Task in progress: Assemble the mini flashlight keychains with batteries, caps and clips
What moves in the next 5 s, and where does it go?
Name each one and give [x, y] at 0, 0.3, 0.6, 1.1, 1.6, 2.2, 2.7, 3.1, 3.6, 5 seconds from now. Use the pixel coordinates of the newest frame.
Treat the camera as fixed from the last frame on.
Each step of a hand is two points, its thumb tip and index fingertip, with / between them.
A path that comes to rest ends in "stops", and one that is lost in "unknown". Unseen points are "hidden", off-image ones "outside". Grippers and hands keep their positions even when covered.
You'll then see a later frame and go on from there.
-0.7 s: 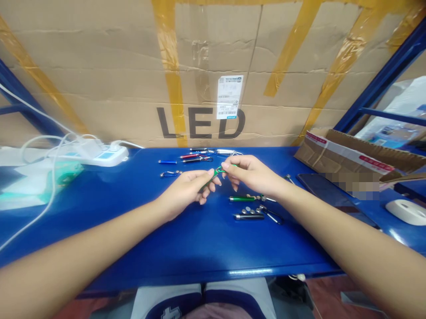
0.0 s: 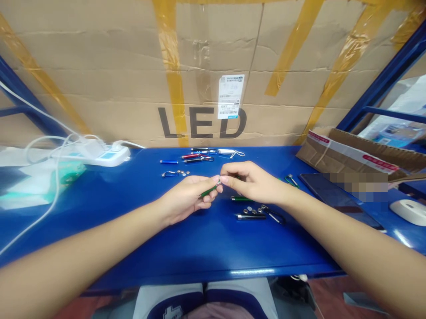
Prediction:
green flashlight keychain: [210, 190] [218, 184] [215, 186] [212, 184] [214, 172] [182, 152] [178, 152] [173, 153] stops
blue flashlight body: [169, 161] [169, 161] [169, 161] [169, 161] [169, 161] [169, 161] [169, 161] [166, 163] [163, 165] [175, 187]
left hand: [224, 176]/[221, 192] [226, 179]/[224, 192] [226, 184]/[222, 195] [216, 178]/[223, 182] [215, 173]/[214, 175] [184, 153]/[183, 151] [175, 150]/[175, 150] [182, 178]/[184, 168] [167, 179]/[174, 171] [186, 185]/[185, 184]
right hand: [217, 179]/[224, 188] [217, 175]/[227, 189] [216, 177]/[229, 190] [218, 166]/[227, 182] [219, 166]/[229, 175] [234, 178]/[241, 182] [234, 181]/[245, 188] [231, 183]/[237, 184] [192, 184]/[195, 173] [212, 177]/[218, 182]

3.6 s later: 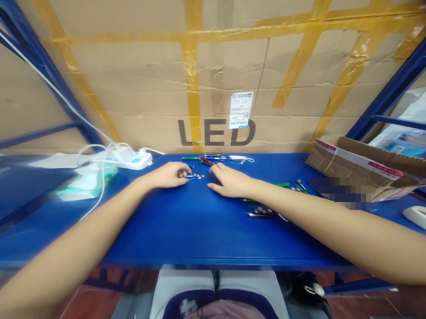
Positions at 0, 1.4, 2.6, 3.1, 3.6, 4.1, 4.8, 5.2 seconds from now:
blue flashlight body: [188, 168] [200, 185] [211, 180] [213, 180] [212, 181] [213, 181] [219, 180] [219, 179]
silver button battery: [203, 175] hidden hidden hidden hidden hidden [226, 177] [225, 175]
left hand: [187, 181]/[192, 174] [203, 186]/[202, 185] [217, 185]/[218, 182] [217, 185]/[218, 182] [217, 186]/[218, 182] [218, 185]/[220, 181] [223, 187]/[223, 182] [223, 186]/[222, 182]
right hand: [209, 185]/[210, 176] [226, 179]/[231, 184] [240, 182]/[237, 185] [238, 183]/[235, 183] [246, 184]/[241, 185] [241, 181]/[240, 182] [225, 176]/[225, 172] [228, 172]/[229, 170]

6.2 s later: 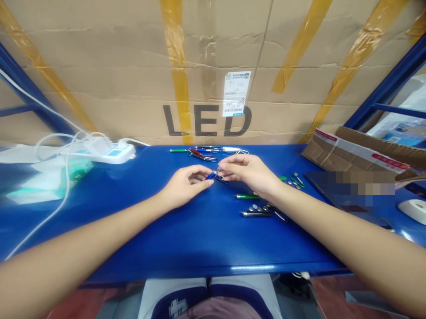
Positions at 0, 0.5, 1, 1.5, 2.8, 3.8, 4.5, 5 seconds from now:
silver button battery: [218, 173] [213, 176] [213, 178] [213, 181] hidden hidden hidden hidden
silver button battery: hidden hidden hidden [229, 179] [217, 171] [215, 180] [214, 182] [211, 176]
left hand: [215, 182]/[212, 175] [216, 184]/[213, 176] [215, 185]/[213, 178] [216, 188]/[213, 182] [217, 191]/[214, 181] [218, 195]/[216, 183] [217, 191]/[213, 184] [215, 187]/[210, 178]
right hand: [219, 166]/[220, 165] [214, 178]/[213, 175] [224, 175]/[220, 167] [234, 179]/[229, 179] [220, 173]/[216, 168] [212, 183]/[212, 180] [233, 176]/[228, 173] [231, 178]/[228, 179]

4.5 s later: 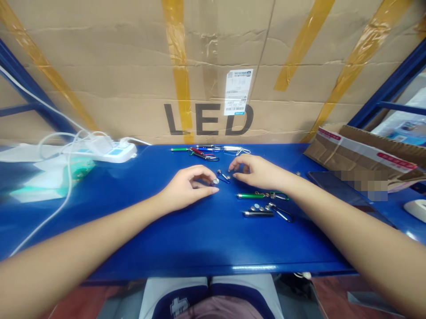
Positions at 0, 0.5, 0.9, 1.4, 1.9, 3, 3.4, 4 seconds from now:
blue flashlight body: [212, 183] [209, 178] [210, 178] [209, 178] [210, 178] [211, 177] [210, 177] [200, 164]
silver button battery: [228, 177] [229, 177] hidden hidden hidden [217, 172] [214, 173] [207, 175]
left hand: [219, 190]/[215, 183] [217, 186]/[212, 177] [218, 186]/[212, 177] [218, 186]/[212, 177] [218, 187]/[212, 177] [217, 187]/[213, 177] [217, 186]/[213, 177] [206, 167]/[200, 162]
right hand: [235, 175]/[230, 172] [232, 177]/[229, 178] [234, 177]/[231, 178] [233, 178]/[231, 180] [234, 177]/[233, 177] [219, 178]/[212, 172] [222, 175]/[217, 178] [217, 182]/[208, 169]

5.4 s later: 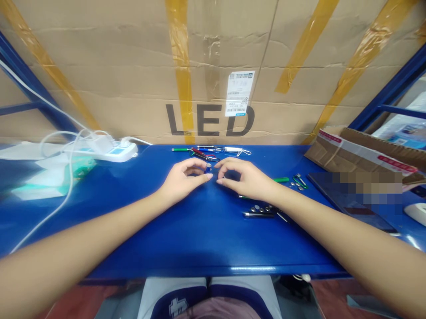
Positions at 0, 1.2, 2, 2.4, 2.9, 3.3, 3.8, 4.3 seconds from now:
blue flashlight body: [207, 169] [214, 183] [208, 175] [209, 175] [208, 172] [210, 174] [214, 179] [212, 177]
end cap with blue carabiner clip: hidden hidden [222, 179] [222, 177] [221, 171] [222, 169] [225, 177] [225, 169]
silver button battery: hidden [218, 180] [211, 170] [211, 170] [210, 168] [212, 170] hidden hidden
left hand: [213, 177]/[208, 169] [219, 190]/[218, 182] [214, 180]/[209, 173] [215, 181]/[210, 174] [216, 179]/[208, 172] [216, 180]/[213, 172] [219, 187]/[220, 178] [219, 183]/[218, 177]
right hand: [220, 181]/[220, 181] [217, 176]/[218, 173] [222, 183]/[223, 179] [223, 175]/[224, 175] [219, 172]/[223, 171] [220, 168]/[229, 169] [222, 172]/[229, 172] [224, 171]/[222, 167]

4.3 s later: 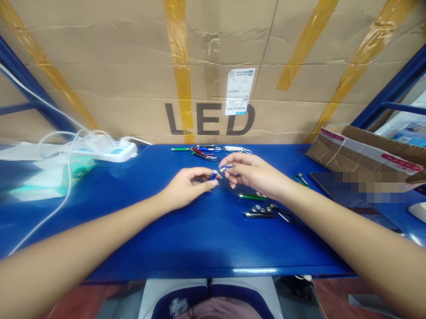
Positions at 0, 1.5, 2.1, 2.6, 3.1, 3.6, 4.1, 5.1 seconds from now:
blue flashlight body: [212, 177] [214, 178] [214, 180] [214, 182] [214, 184] [207, 185] [209, 183] [212, 190]
end cap with blue carabiner clip: [226, 169] [229, 171] [229, 174] [228, 176] [221, 182] [219, 180] [222, 178] [228, 186]
left hand: [219, 183]/[218, 176] [219, 186]/[223, 179] [219, 186]/[223, 181] [219, 185]/[221, 192] [218, 186]/[222, 194] [217, 187]/[222, 184] [219, 185]/[223, 183] [219, 195]/[225, 194]
right hand: [225, 171]/[222, 166] [225, 176]/[219, 174] [226, 178]/[220, 177] [225, 181]/[221, 182] [222, 182]/[220, 183] [215, 178]/[220, 174] [216, 177]/[222, 174] [223, 194]/[228, 188]

